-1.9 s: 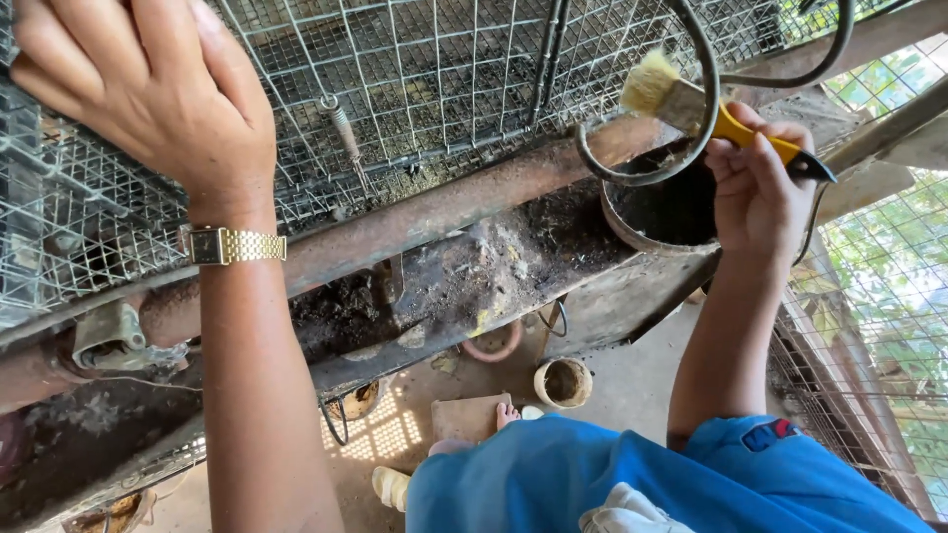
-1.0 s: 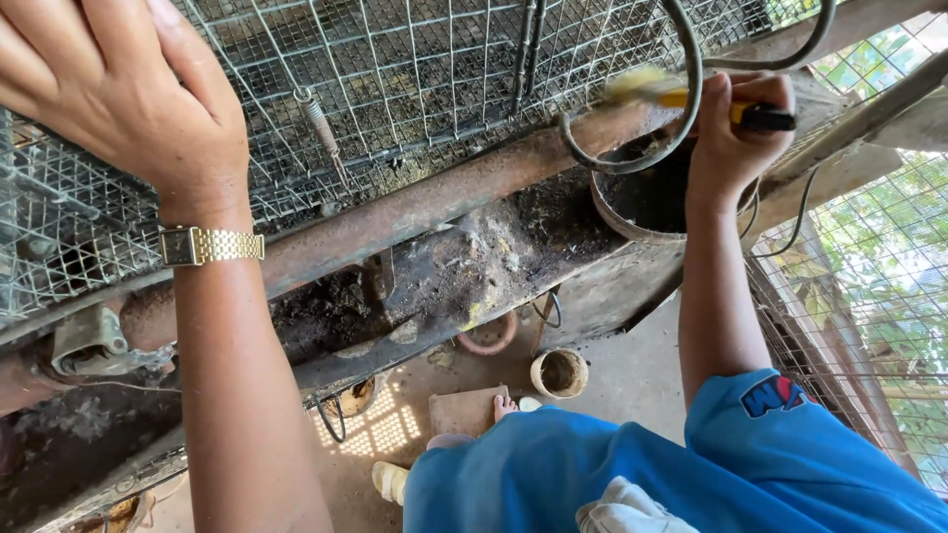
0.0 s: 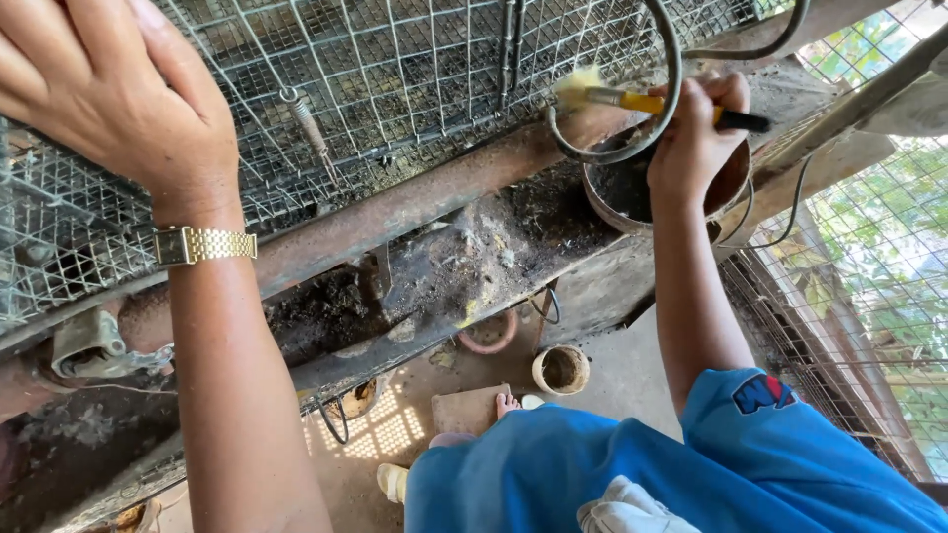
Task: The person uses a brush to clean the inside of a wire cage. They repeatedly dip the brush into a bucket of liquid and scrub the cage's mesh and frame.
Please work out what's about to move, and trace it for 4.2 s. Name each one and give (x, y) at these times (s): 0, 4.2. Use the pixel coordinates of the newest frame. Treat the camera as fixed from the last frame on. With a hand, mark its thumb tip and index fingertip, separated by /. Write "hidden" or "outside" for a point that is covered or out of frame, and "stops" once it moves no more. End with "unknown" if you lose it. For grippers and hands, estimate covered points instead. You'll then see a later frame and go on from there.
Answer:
right hand: (690, 80)/(697, 104) (692, 129)/(672, 127)

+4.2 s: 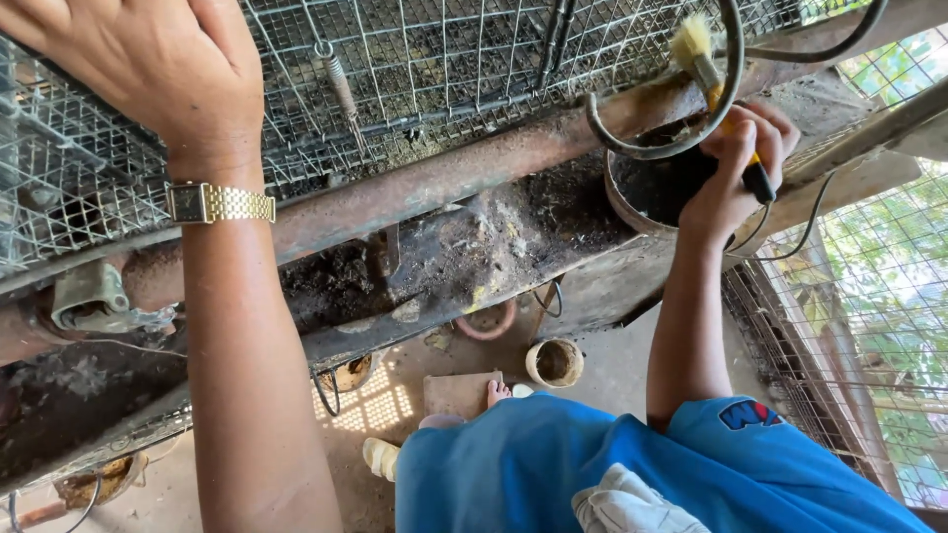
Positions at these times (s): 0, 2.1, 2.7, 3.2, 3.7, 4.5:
yellow-handled paintbrush: (720, 104) (647, 120) (699, 70) (749, 62) (748, 74) (731, 80)
right hand: (743, 128)/(720, 123) (698, 137)/(686, 132) (720, 105)/(704, 100) (744, 101)/(723, 101) (759, 112)/(739, 109) (721, 90)/(708, 90)

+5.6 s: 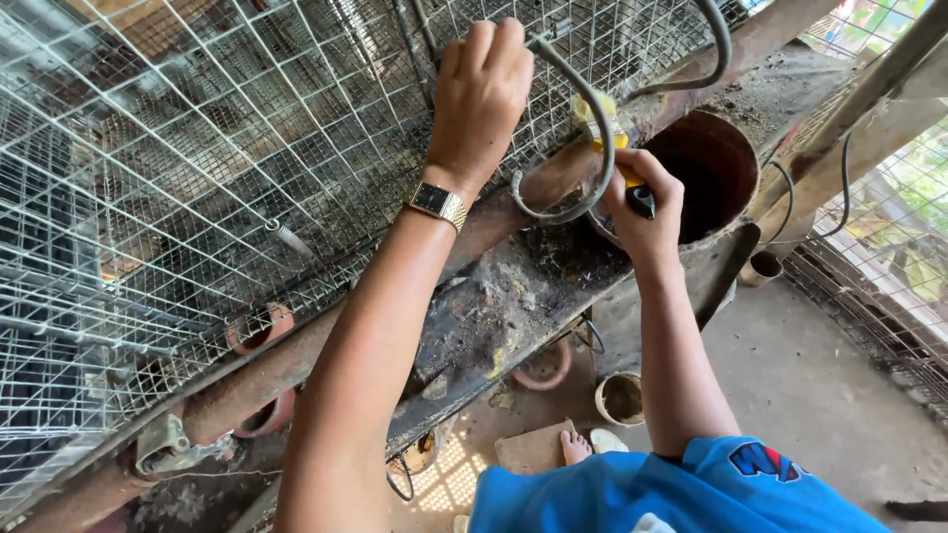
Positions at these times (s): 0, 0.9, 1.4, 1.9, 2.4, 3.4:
yellow-handled paintbrush: (613, 150) (613, 156) (610, 159) (606, 162) (598, 167) (595, 170)
left hand: (532, 53)/(515, 61) (549, 70)/(532, 75) (551, 78)/(555, 66) (540, 99)/(551, 101) (595, 176)/(586, 187) (568, 216)/(551, 221)
right hand: (606, 167)/(597, 162) (602, 179)/(596, 170) (602, 190)/(593, 173) (599, 190)/(591, 176) (589, 194)/(585, 182) (585, 198)/(584, 181)

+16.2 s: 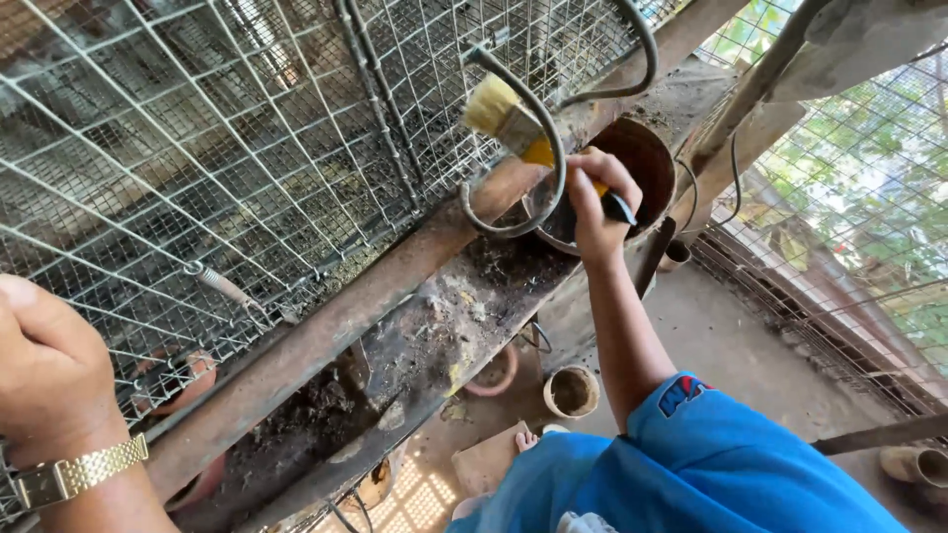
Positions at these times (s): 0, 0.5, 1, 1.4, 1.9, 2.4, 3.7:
yellow-handled paintbrush: (542, 150) (617, 107) (551, 134) (710, 98) outside (518, 19) outside
right hand: (592, 161)/(577, 154) (624, 135)/(616, 131) (570, 178)/(553, 195) (719, 152)/(721, 139) (703, 36)/(701, 19) (573, 67)/(557, 54) outside

